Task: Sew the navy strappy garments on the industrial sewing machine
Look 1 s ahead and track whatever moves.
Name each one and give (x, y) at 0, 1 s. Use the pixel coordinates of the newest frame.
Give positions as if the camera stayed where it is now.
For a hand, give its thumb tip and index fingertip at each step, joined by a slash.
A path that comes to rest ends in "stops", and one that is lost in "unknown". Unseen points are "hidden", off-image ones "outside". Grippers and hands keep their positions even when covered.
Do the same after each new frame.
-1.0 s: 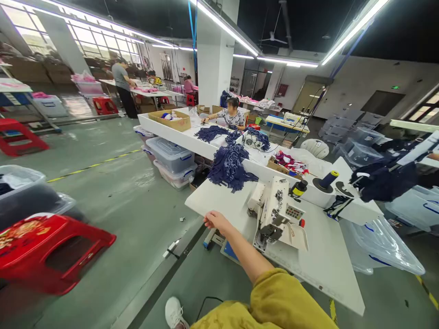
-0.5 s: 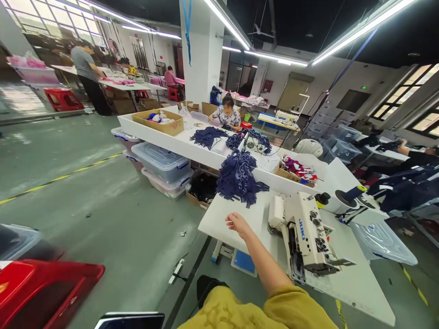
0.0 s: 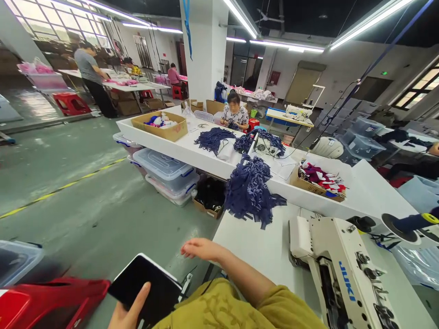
black smartphone: (145, 291) (167, 174)
left hand: (150, 280)/(144, 283) (169, 166)/(173, 171)
right hand: (181, 249)/(182, 251) (175, 167)/(177, 171)

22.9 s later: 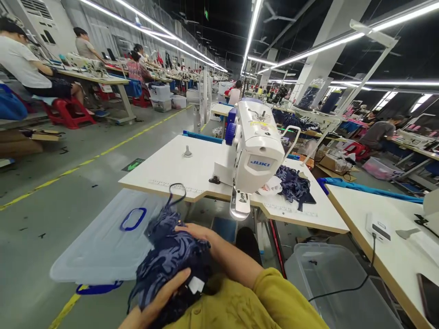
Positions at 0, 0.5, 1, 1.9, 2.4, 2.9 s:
bundle of navy strappy garments: (171, 265) (172, 268) (204, 240) (230, 255) (233, 232) (230, 236)
right hand: (177, 216)/(171, 227) (228, 243)/(227, 229) (233, 254)/(229, 264) (242, 237)/(239, 231) (241, 227)/(236, 223) (240, 236)/(240, 230)

